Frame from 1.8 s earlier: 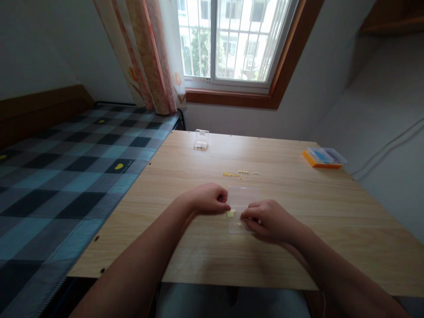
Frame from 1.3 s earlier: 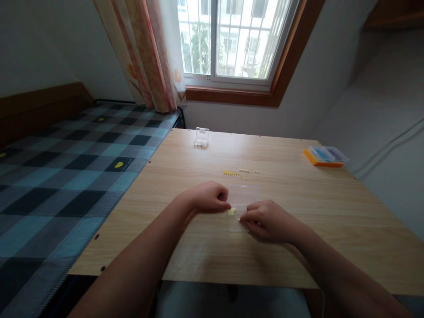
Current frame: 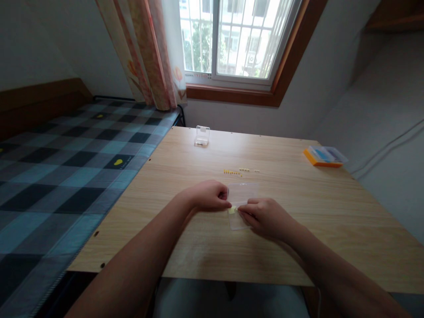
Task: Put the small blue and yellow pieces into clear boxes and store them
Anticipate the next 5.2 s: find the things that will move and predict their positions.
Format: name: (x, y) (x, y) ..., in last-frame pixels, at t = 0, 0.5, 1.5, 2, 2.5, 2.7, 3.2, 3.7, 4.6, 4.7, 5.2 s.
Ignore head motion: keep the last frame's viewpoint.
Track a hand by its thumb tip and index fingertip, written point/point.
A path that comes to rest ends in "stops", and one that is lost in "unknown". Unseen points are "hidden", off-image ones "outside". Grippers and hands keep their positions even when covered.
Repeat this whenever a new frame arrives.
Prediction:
small pale yellow piece: (240, 170) (240, 170) (240, 170) (240, 170) (240, 170) (240, 170) (243, 169) (248, 172) (246, 215) (245, 215) (241, 217)
right hand: (244, 214)/(243, 220) (243, 213)/(240, 217) (274, 180)/(267, 180) (266, 176)/(260, 169) (250, 168)/(242, 165) (248, 171)/(240, 168) (248, 172)/(244, 170) (248, 173)/(247, 173) (253, 218)/(254, 226) (250, 218)/(252, 226) (250, 218)/(242, 223)

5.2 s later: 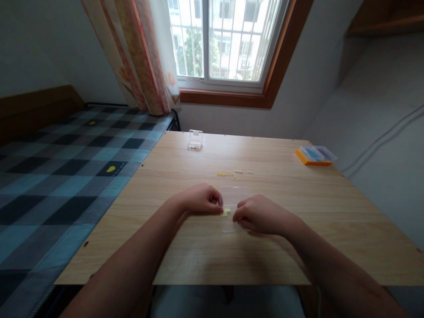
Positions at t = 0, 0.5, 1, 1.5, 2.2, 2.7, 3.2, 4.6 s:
small pale yellow piece: (233, 220) (232, 215) (229, 213) (227, 213) hidden hidden hidden hidden
small pale yellow piece: (236, 172) (236, 172) (236, 172) (236, 172) (236, 172) (235, 172) (235, 172) (238, 216)
right hand: (243, 220)/(236, 226) (241, 216)/(240, 223) (236, 213)/(236, 218) (235, 214)/(235, 221) (249, 172)/(245, 165) (238, 177)/(235, 171) (238, 177)/(235, 170) (246, 216)/(243, 221)

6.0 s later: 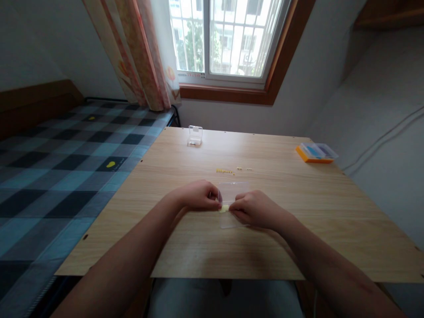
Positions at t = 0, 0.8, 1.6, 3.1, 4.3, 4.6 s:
small pale yellow piece: (238, 169) (238, 169) (239, 170) (236, 215) (234, 215) (231, 211)
small pale yellow piece: (241, 169) (241, 169) (241, 171) (252, 183) stops
right hand: (235, 212)/(237, 219) (259, 170)/(253, 166) (241, 175)/(238, 169) (243, 213)/(243, 219) (242, 214)/(241, 222) (240, 214)/(240, 221)

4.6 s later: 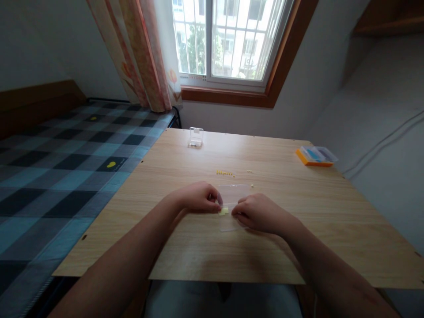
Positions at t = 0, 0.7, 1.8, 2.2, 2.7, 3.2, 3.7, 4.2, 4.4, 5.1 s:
small pale yellow piece: (252, 186) (247, 188) (237, 215) (234, 211) (232, 210) stops
right hand: (240, 216)/(239, 223) (249, 193)/(242, 194) (244, 215)/(238, 220) (241, 212)/(237, 217) (239, 213)/(239, 220) (237, 212)/(234, 217) (238, 208)/(233, 211) (241, 215)/(241, 222) stops

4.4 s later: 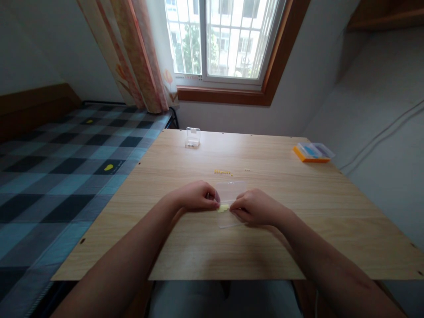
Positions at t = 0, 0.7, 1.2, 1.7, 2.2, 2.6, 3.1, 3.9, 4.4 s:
small pale yellow piece: (246, 170) (246, 170) (246, 170) (246, 170) (248, 173) (254, 170) (227, 214) (225, 214) (221, 211)
right hand: (238, 212)/(242, 220) (237, 212)/(242, 219) (265, 168)/(259, 164) (249, 176)/(244, 167) (250, 175)/(248, 173) (255, 171)/(253, 173) (235, 217)/(233, 222) (234, 217)/(232, 223) (232, 214)/(227, 218)

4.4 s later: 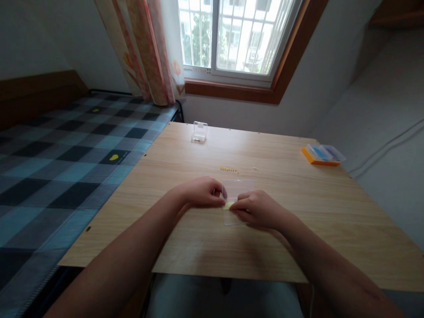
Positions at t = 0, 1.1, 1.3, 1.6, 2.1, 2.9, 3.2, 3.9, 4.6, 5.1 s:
small pale yellow piece: (255, 169) (255, 169) (255, 169) (255, 169) (255, 169) (255, 169) (255, 169) (254, 168) (262, 164) (259, 178)
right hand: (237, 212)/(232, 215) (239, 212)/(235, 217) (241, 212)/(236, 217) (241, 211)/(237, 217) (244, 210)/(240, 214) (243, 209)/(242, 214) (246, 207)/(243, 212) (256, 173)/(252, 166) (263, 164)/(260, 165) (271, 175)/(264, 183)

